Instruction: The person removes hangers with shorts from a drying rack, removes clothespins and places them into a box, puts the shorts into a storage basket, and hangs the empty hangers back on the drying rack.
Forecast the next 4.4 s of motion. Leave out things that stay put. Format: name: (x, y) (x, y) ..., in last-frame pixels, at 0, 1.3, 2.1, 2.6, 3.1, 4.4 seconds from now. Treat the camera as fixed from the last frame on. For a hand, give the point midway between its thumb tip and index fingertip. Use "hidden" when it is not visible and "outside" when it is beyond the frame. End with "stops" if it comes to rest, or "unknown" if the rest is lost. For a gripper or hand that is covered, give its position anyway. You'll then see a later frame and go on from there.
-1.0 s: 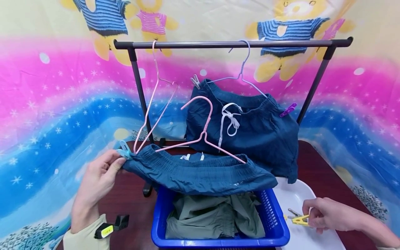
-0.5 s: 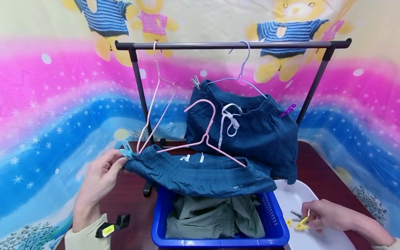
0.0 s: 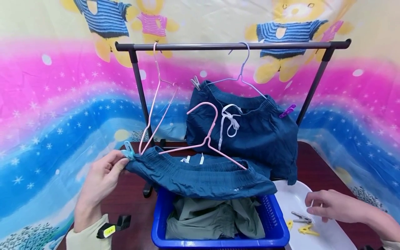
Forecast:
turquoise clothespin: (128, 151) (134, 154) (135, 154) (137, 154) (138, 152) hidden
pink wire hanger: (207, 142) (219, 149) (225, 138) (222, 145) (222, 150) (225, 153)
dark teal shorts with white drawstring: (200, 177) (204, 182) (199, 186) (196, 188) (206, 186) (214, 172)
left hand: (129, 162) (133, 162) (134, 162) (135, 162) (137, 161) (140, 162)
right hand: (311, 211) (266, 173) (200, 162) (168, 156) (142, 155) (136, 159)

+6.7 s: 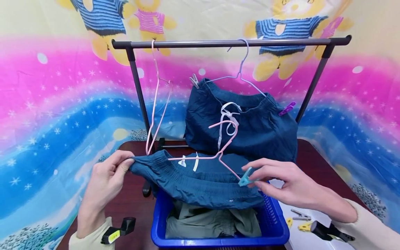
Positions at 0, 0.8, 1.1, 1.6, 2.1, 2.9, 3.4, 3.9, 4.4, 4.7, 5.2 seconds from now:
turquoise clothespin: (246, 178) (277, 175) (286, 180) (291, 192) (290, 197) (294, 207) stops
right hand: (255, 185) (289, 177) (296, 181) (298, 192) (296, 195) (297, 190) (293, 185) (278, 184) (257, 183) (248, 183) (246, 189)

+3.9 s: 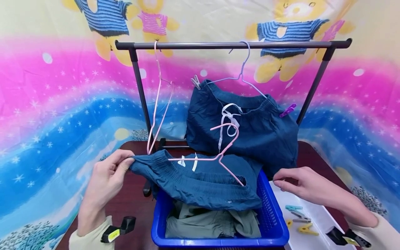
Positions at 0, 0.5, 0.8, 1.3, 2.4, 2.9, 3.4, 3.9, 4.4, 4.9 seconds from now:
pink wire hanger: (220, 157) (219, 155) (218, 155) (219, 157) (208, 147) (204, 150) (194, 153) (188, 151) (177, 145) (179, 143)
left hand: (135, 160) (134, 160) (134, 160) (133, 159) (152, 172) (157, 172) (164, 171) (158, 169) (150, 166) (153, 165)
right hand: (278, 185) (257, 183) (248, 184) (245, 189) (255, 170) (252, 171) (245, 172) (252, 169) (271, 166) (273, 168)

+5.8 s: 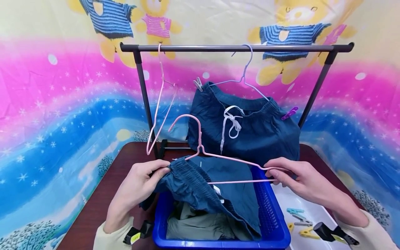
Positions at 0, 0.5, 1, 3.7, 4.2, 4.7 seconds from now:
pink wire hanger: (201, 149) (206, 146) (226, 137) hidden (267, 94) (248, 86)
left hand: (172, 170) (177, 174) (176, 175) (155, 158) (145, 136) (144, 126)
right hand: (272, 172) (287, 169) (315, 161) unknown

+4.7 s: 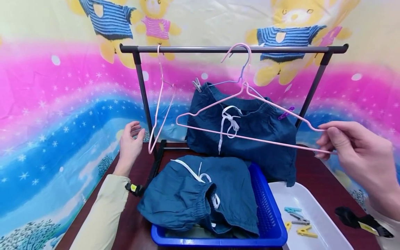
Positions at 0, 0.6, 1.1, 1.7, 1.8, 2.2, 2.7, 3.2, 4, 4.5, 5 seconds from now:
pink wire hanger: (245, 87) (229, 73) (224, 67) (217, 61) (215, 61) (210, 65) (197, 78) stops
left hand: (143, 125) (147, 120) (149, 117) (149, 118) (149, 118) (149, 118) (149, 118) (149, 118) (146, 134) (152, 149) (162, 168)
right hand: (327, 130) (301, 111) (289, 101) (271, 94) (269, 93) (255, 98) (230, 120) (211, 133) (231, 143) (232, 150) (236, 160)

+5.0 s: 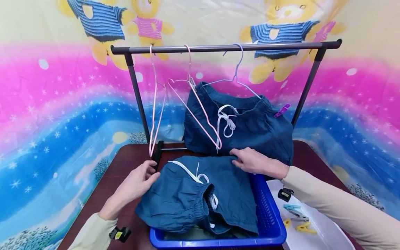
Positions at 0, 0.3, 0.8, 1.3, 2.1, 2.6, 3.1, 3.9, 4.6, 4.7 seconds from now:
dark teal shorts with white drawstring: (201, 194) (201, 194) (201, 194) (201, 193) (207, 181) (210, 195) (214, 200) (217, 209) stops
left hand: (159, 170) (159, 182) (157, 188) (157, 179) (166, 155) (169, 170) (173, 198) (175, 233) (166, 203) (163, 195)
right hand: (233, 159) (231, 160) (233, 166) (236, 161) (255, 147) (274, 158) (274, 182) (269, 234) (274, 194) (276, 188)

